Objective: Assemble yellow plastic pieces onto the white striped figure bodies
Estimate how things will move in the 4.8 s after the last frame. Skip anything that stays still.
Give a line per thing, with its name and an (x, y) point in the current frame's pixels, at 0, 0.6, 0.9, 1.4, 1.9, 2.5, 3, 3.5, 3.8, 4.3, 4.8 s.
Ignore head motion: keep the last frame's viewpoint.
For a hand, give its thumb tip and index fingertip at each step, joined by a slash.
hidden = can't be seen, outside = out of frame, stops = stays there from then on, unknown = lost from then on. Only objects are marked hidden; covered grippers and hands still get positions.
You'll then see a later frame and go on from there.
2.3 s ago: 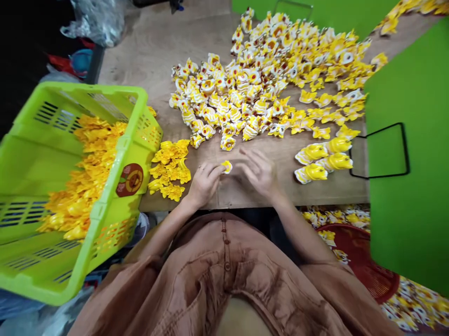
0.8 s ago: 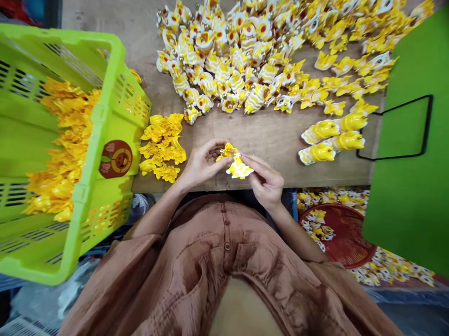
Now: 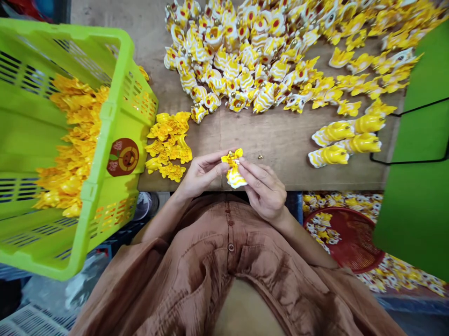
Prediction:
white and yellow striped figure body: (236, 177) (233, 182) (229, 182) (201, 185) (185, 185) (216, 191) (213, 184) (212, 179) (211, 177) (219, 184) (222, 188)
yellow figure head half with bell: (232, 158) (231, 161) (227, 162) (193, 170) (173, 171) (213, 175) (205, 169) (209, 164) (210, 163) (216, 164) (221, 164)
yellow plastic shell piece: hidden hidden hidden hidden (215, 144) (221, 145) (225, 146) (227, 152) (231, 159) (220, 168) (223, 172)
left hand: (230, 167)/(236, 151) (231, 171)/(238, 155) (227, 171)/(234, 156) (193, 169)/(198, 161) (177, 174)/(179, 163) (219, 183)/(209, 156) (212, 173)/(213, 164) (212, 164)/(220, 160) (211, 164)/(217, 159) (218, 169)/(229, 156) (222, 179)/(228, 158)
right hand: (244, 183)/(237, 169) (242, 187)/(236, 174) (240, 185)/(226, 173) (213, 178)/(200, 157) (213, 148)/(211, 134) (212, 180)/(200, 170) (233, 148)/(226, 138) (232, 155)/(229, 151) (234, 161)/(233, 161) (222, 180)/(220, 171) (223, 182)/(226, 160)

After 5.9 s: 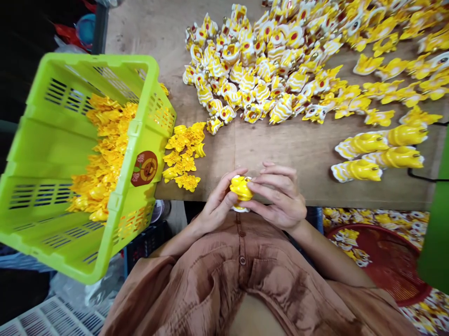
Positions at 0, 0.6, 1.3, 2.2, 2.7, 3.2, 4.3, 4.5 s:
white and yellow striped figure body: (241, 205) (240, 207) (245, 208) (245, 209) (244, 208) (243, 208) (249, 216) (251, 217)
yellow figure head half with bell: (240, 179) (240, 179) (246, 183) (245, 182) (244, 181) (243, 181) (251, 190) (253, 191)
yellow plastic shell piece: (241, 189) (240, 190) (248, 191) (247, 192) (246, 191) (244, 191) (252, 199) (255, 201)
left hand: (234, 194)/(245, 172) (238, 200)/(245, 175) (244, 204)/(250, 180) (244, 200)/(252, 175) (244, 200)/(252, 176) (245, 199)/(252, 178) (249, 209)/(256, 187) (250, 211)/(258, 188)
right hand: (241, 202)/(246, 187) (239, 201)/(250, 183) (246, 203)/(245, 179) (248, 202)/(247, 189) (247, 203)/(248, 188) (247, 204)/(244, 191) (249, 213)/(244, 180) (248, 219)/(247, 180)

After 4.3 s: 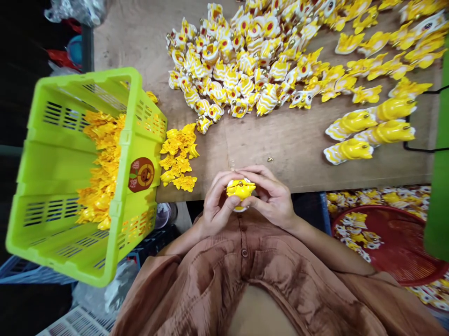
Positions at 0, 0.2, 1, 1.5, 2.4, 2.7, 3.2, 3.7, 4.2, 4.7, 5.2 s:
white and yellow striped figure body: (241, 207) (242, 208) (241, 208) (239, 206) (242, 207) (239, 198) (237, 189) (235, 193) (237, 195) (239, 197) (239, 198)
yellow figure head half with bell: (240, 182) (242, 182) (238, 181) (239, 180) (244, 182) (240, 174) (240, 169) (235, 171) stops
yellow plastic shell piece: (241, 190) (243, 192) (239, 189) (238, 188) (245, 189) (244, 182) (241, 177) (241, 179) stops
left hand: (239, 200)/(245, 179) (240, 202)/(246, 180) (236, 199)/(244, 176) (238, 200)/(245, 178) (237, 197)/(244, 177) (230, 181)/(242, 166) (232, 173)/(239, 161) (227, 174)/(242, 164) (238, 185)/(241, 165) stops
right hand: (240, 205)/(234, 173) (240, 210)/(236, 173) (241, 203)/(245, 181) (240, 203)/(240, 187) (244, 200)/(244, 170) (248, 195)/(247, 178) (246, 192)/(240, 177) (245, 189)/(240, 168) (243, 189)/(238, 168) (243, 190)/(238, 168) (245, 191)/(241, 176)

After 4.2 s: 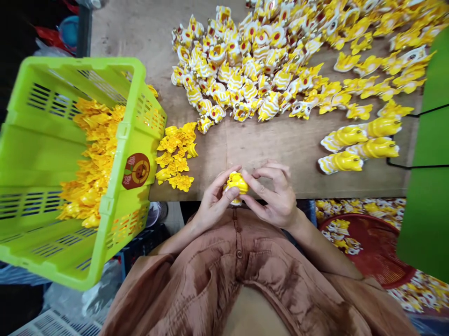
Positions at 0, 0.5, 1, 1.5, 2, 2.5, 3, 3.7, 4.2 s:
yellow figure head half with bell: (235, 175) (237, 175) (239, 176) (238, 176) (238, 175) (238, 176) (236, 175) (243, 177) (249, 180)
yellow plastic shell piece: (238, 184) (238, 184) (239, 186) (239, 185) (238, 184) (239, 185) (238, 184) (241, 186) (246, 189)
left hand: (238, 189)/(241, 168) (239, 190)/(243, 171) (238, 192)/(242, 171) (240, 192)/(245, 171) (240, 190)/(245, 172) (242, 193)/(247, 172) (241, 191)/(245, 172) (236, 194)/(244, 173) (244, 201)/(249, 173)
right hand: (242, 193)/(241, 172) (242, 193)/(241, 171) (244, 195)/(243, 180) (245, 195)/(244, 181) (243, 193)/(242, 179) (244, 195)/(243, 182) (243, 193)/(243, 177) (242, 197)/(237, 170) (246, 201)/(240, 176)

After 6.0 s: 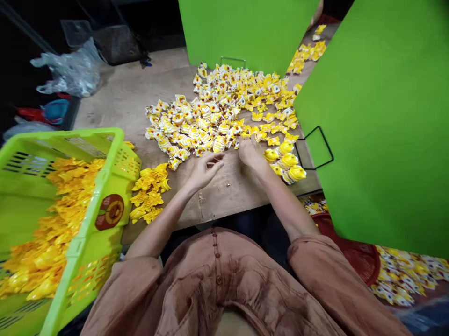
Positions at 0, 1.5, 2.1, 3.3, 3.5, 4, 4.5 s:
white and yellow striped figure body: hidden (241, 179) (246, 179) (216, 202) (209, 202) (161, 223) (171, 219)
yellow figure head half with bell: hidden (224, 156) (209, 168) (213, 186) (204, 186) (159, 210) (169, 206)
left hand: (222, 164)/(223, 158) (225, 161)/(225, 159) (212, 173)/(212, 165) (216, 193)/(215, 183) (209, 193)/(206, 183) (152, 208)/(156, 207) (162, 206)/(171, 198)
right hand: (245, 145)/(239, 143) (243, 183)/(239, 173) (249, 179)/(247, 175) (224, 205)/(214, 196) (218, 204)/(205, 197) (154, 201)/(148, 204) (175, 184)/(171, 186)

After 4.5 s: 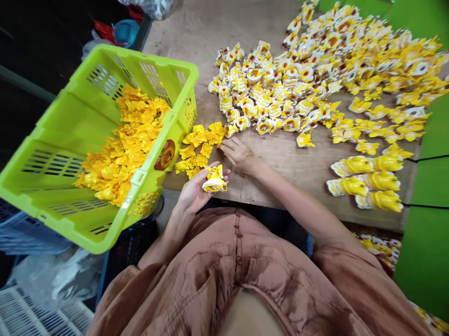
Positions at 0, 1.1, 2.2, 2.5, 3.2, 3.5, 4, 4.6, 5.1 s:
white and yellow striped figure body: (213, 185) (239, 189) (251, 197) (253, 200) (252, 200) stops
yellow figure head half with bell: (215, 172) (242, 172) (254, 180) (257, 183) (254, 179) stops
yellow plastic shell piece: (218, 140) (244, 177) (253, 188) stops
left hand: (209, 169)/(219, 164) (237, 168)/(245, 169) (253, 199)/(255, 175) (254, 200)/(259, 179) (252, 196)/(255, 176) (254, 197)/(258, 179) (244, 189)/(254, 178) (253, 196)/(258, 176) (252, 196)/(258, 180)
right hand: (222, 151)/(217, 152) (247, 188)/(248, 177) (258, 193)/(260, 175) (257, 197)/(253, 176) (252, 198)/(260, 183) (254, 198)/(259, 186) (255, 199)/(266, 181) (255, 199)/(263, 180) (255, 200)/(261, 181)

